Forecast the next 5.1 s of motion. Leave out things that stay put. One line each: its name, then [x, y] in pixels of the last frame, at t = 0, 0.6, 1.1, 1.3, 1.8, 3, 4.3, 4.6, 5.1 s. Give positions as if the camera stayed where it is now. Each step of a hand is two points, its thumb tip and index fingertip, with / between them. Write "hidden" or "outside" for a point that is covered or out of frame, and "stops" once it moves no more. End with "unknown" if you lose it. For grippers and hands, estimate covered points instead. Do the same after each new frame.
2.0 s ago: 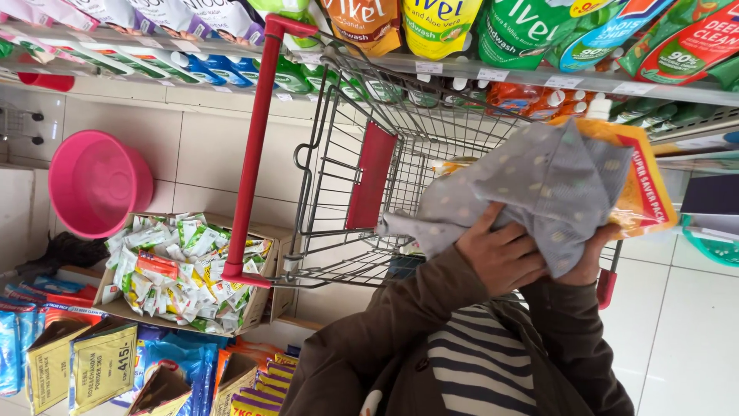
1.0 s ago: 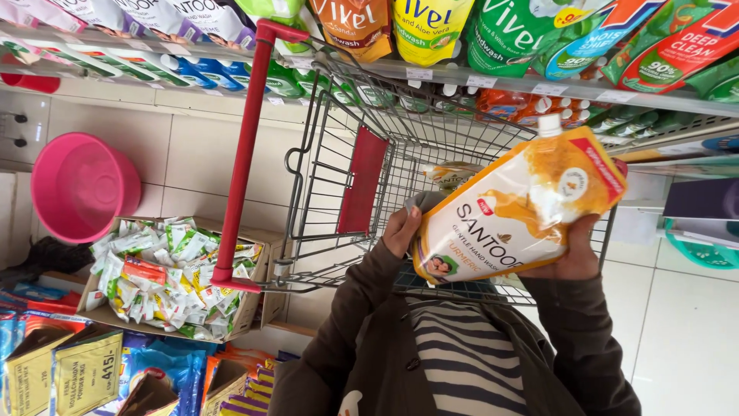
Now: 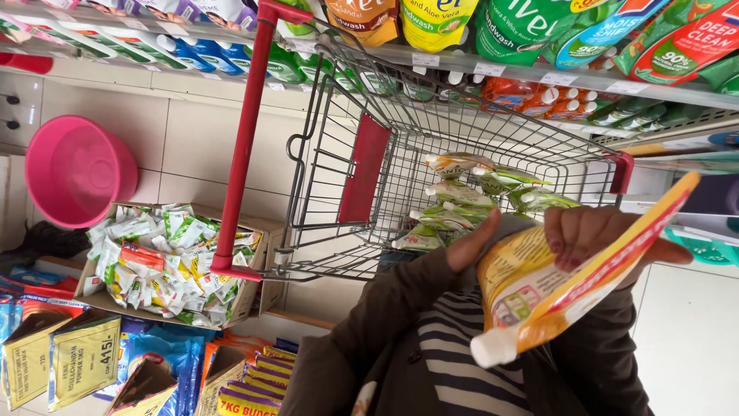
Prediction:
grey dotted cloth: [491, 240] [497, 227] [527, 232] [484, 251] [428, 190] [424, 188] [398, 212] hidden hidden
orange Santoor hand wash pouch: [554, 277] [521, 264] [517, 278] [554, 262] [500, 260] [505, 234] [448, 207] [450, 190] outside
left hand: [496, 211]/[537, 237] [419, 224]/[481, 222] [514, 217]/[536, 250] [485, 220]/[520, 237] [412, 181]/[453, 175] [442, 189]/[443, 180] [439, 221]/[431, 206] [436, 212]/[432, 199] [404, 47]/outside
right hand: [691, 264]/[589, 266] [562, 228]/[563, 219] [597, 260]/[570, 234] [654, 240]/[602, 241] [617, 255]/[588, 261] [615, 228]/[569, 228] [450, 246]/[475, 206] [453, 238]/[476, 199] [434, 84]/outside

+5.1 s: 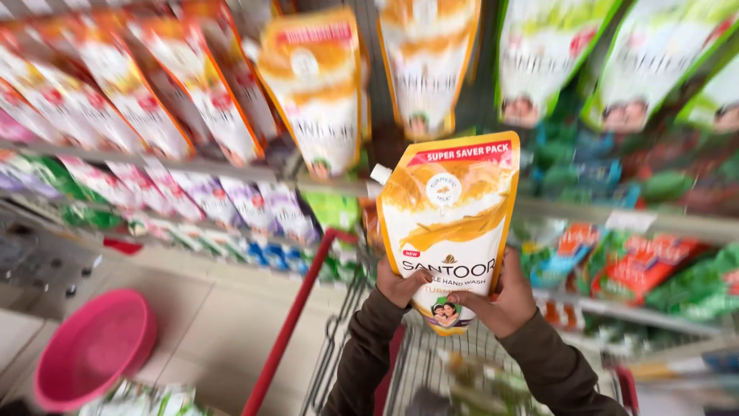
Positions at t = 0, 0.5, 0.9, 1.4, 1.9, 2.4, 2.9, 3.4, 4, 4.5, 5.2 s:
grey dotted cloth: hidden hidden hidden hidden [421, 409] [421, 409] [422, 414] [411, 357] [438, 358] [440, 354] [444, 344]
orange Santoor hand wash pouch: [447, 231] [437, 111] [426, 106] [421, 97] [412, 108] hidden hidden hidden hidden hidden hidden
orange Santoor hand wash pouch: [471, 359] [471, 359] [471, 359] [471, 359] [471, 359] [471, 359] [466, 372] [451, 348] [472, 392] [499, 392] [531, 381]
left hand: [433, 274]/[425, 247] [405, 122]/[404, 116] [400, 107]/[397, 103] [418, 143]/[382, 129] [411, 226]/[403, 215] [433, 400]/[423, 388] outside [404, 396]/[398, 396] [457, 410]/[455, 400] outside/[474, 410] outside/[457, 384]
right hand: [453, 296]/[480, 249] [428, 161]/[471, 117] [421, 155]/[458, 123] [418, 151]/[455, 120] [474, 212]/[473, 199] [512, 390]/[500, 383] [483, 392]/[488, 381] [477, 384]/[478, 389] outside outside/[546, 409] outside/[541, 389]

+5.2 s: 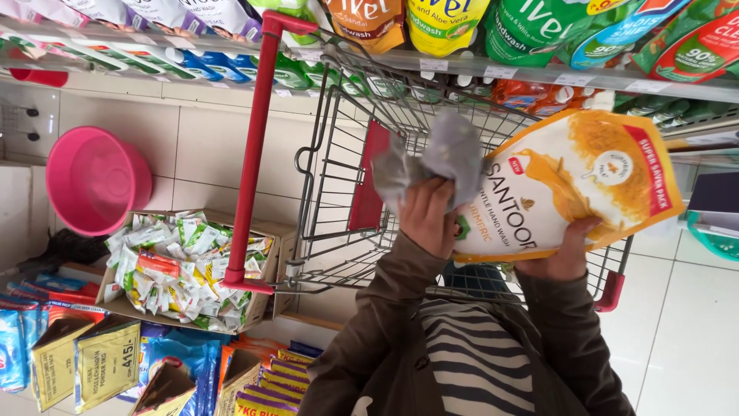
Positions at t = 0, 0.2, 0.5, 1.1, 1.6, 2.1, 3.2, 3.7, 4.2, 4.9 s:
grey dotted cloth: [433, 159] [493, 179] [505, 230] [467, 143] [436, 183] [427, 162] [467, 183] [602, 288] [571, 199] [482, 273]
orange Santoor hand wash pouch: [560, 185] [594, 179] [569, 170] [545, 203] [569, 191] [574, 207] [542, 239] [614, 275] outside [563, 248]
left hand: [450, 214]/[451, 184] [492, 229]/[507, 212] [493, 271]/[506, 264] [486, 181]/[471, 133] [434, 193]/[440, 181] [446, 189]/[436, 160] [427, 206]/[433, 156] [506, 275]/[573, 216] [561, 212]/[580, 168] [478, 175]/[498, 159]
right hand: [608, 215]/[551, 173] [614, 208]/[561, 166] [608, 199]/[565, 164] [581, 206]/[519, 171] [632, 186]/[560, 142] [598, 211]/[542, 171] [581, 229]/[572, 187] [619, 202]/[607, 205] [612, 265]/[592, 242] [621, 184]/[608, 193]

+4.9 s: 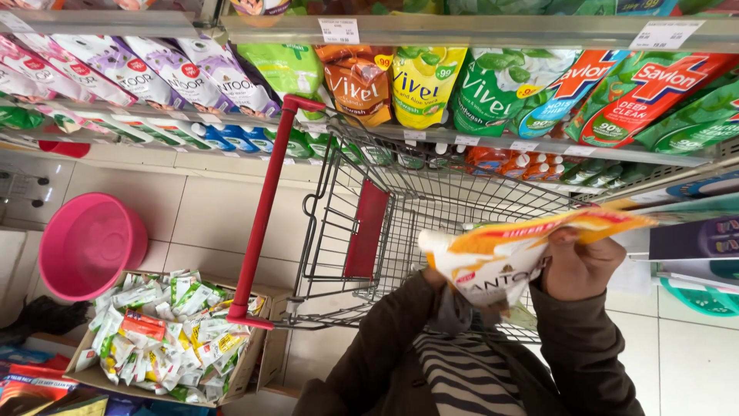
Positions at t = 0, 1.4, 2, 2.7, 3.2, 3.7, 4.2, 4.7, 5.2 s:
grey dotted cloth: [462, 310] [442, 279] [449, 268] [382, 244] [387, 253] [387, 253] [387, 253] [387, 253] hidden
orange Santoor hand wash pouch: [508, 257] [526, 249] [514, 245] [499, 246] [468, 222] [443, 226] [428, 215] [355, 80] outside
left hand: [453, 230]/[469, 219] [430, 227]/[455, 231] [423, 221]/[460, 222] [426, 264]/[422, 246] [451, 269]/[455, 254] [429, 260]/[428, 250] [422, 256]/[409, 229] [332, 123]/[295, 83] [231, 7]/outside
right hand: [559, 229]/[552, 238] [570, 238]/[559, 238] [556, 240]/[551, 244] [535, 242]/[528, 238] [498, 225]/[501, 202] [437, 278]/[450, 241] [431, 279]/[442, 233] [353, 139]/[360, 101] [265, 30]/outside

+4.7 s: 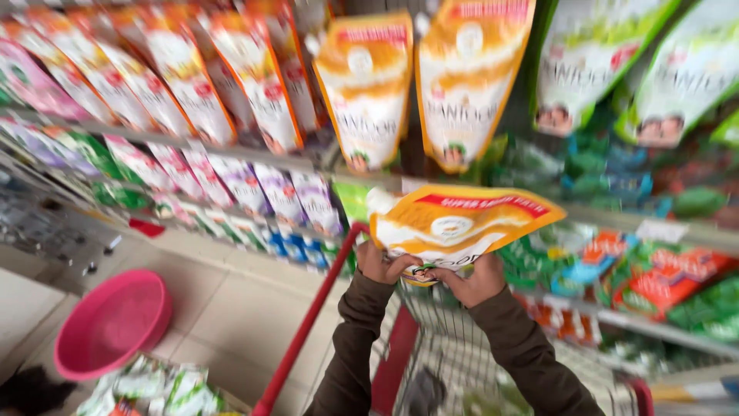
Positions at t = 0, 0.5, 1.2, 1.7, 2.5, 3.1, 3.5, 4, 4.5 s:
orange Santoor hand wash pouch: [465, 81] [465, 81] [465, 81] [465, 81] [481, 92] [484, 103] [472, 114] stops
orange Santoor hand wash pouch: [450, 231] [366, 142] [375, 114] [386, 116] [375, 106] stops
left hand: [420, 257]/[397, 223] [362, 168]/[340, 150] [362, 144]/[349, 132] [375, 147]/[350, 131] [449, 183]/[436, 160] [458, 136]/[436, 130] [410, 125]/[419, 119] [411, 118]/[420, 111] [416, 134]/[421, 131]
right hand: [434, 273]/[446, 245] [383, 186]/[400, 152] [375, 174]/[404, 130] [387, 171]/[415, 133] [475, 152]/[514, 135] [478, 171]/[494, 145] [522, 119]/[523, 105] [498, 128]/[497, 121] [509, 142]/[521, 118]

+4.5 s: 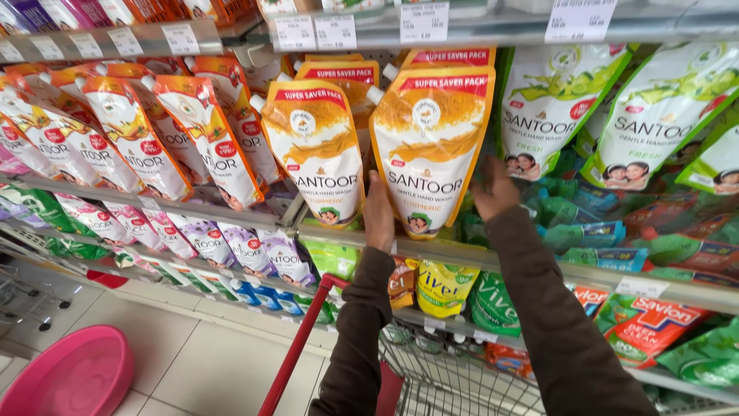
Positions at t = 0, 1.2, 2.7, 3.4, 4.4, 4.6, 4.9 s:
grey dotted cloth: hidden outside outside outside [486, 397] [495, 398] outside
left hand: [371, 178]/[378, 171] outside outside outside/[473, 387] [465, 397]/[496, 396] [465, 389]/[493, 391] outside
right hand: [469, 180]/[479, 156] outside outside outside outside outside outside

